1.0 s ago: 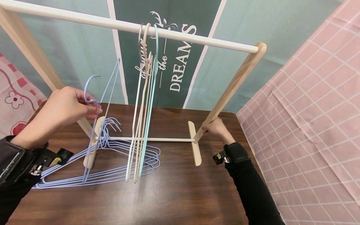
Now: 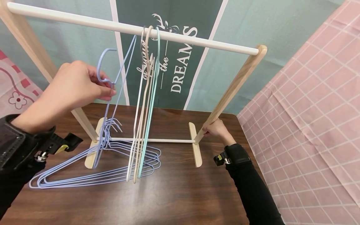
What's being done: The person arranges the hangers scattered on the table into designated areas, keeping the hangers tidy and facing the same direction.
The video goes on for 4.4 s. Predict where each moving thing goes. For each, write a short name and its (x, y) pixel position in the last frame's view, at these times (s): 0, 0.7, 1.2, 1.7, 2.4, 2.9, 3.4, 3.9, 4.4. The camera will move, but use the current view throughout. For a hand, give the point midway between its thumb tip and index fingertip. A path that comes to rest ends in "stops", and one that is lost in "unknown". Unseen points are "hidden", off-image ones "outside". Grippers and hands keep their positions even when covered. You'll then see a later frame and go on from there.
light blue wire hanger: (113, 101) (126, 87) (134, 87) (137, 94) (137, 105) stops
left hand: (115, 90) (132, 73) (140, 69) (143, 70) (144, 76) (142, 79) (137, 80) (130, 84) (118, 95)

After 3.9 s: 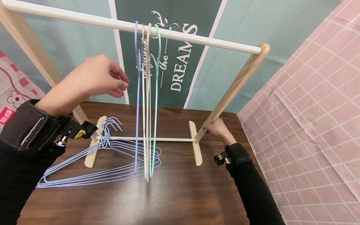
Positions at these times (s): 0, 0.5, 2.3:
left hand: (130, 84) (118, 95) (96, 150)

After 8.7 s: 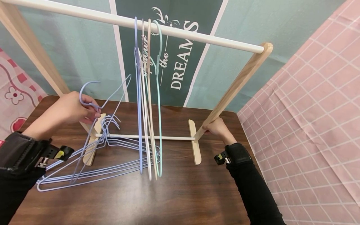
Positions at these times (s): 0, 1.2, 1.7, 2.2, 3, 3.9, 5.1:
light blue wire hanger: (98, 126) (106, 105) (111, 98) (118, 94) (128, 94) (132, 100) (129, 103)
left hand: (100, 114) (106, 87) (113, 81) (122, 75) (133, 69) (137, 74) (130, 75)

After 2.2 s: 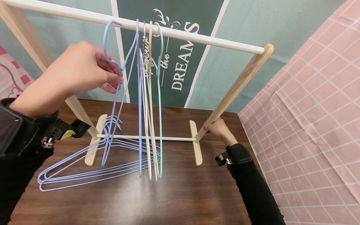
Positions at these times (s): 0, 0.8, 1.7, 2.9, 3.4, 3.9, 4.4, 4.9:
light blue wire hanger: (120, 95) (129, 95) (133, 101) (131, 104) stops
left hand: (123, 76) (134, 71) (138, 75) (131, 76) (123, 83) (114, 95) (111, 104) (106, 114)

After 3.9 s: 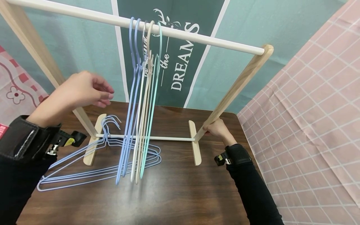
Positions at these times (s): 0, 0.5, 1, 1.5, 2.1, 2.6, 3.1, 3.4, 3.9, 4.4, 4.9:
left hand: (114, 94) (111, 104) (106, 114) (102, 122) (99, 128) (96, 135) (96, 144) (95, 146) (98, 148) (102, 147) (103, 148)

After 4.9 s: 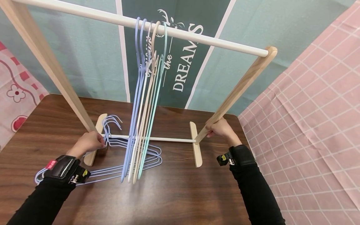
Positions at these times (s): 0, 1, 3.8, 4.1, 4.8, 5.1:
left hand: (105, 148) (106, 150) (104, 156) unknown

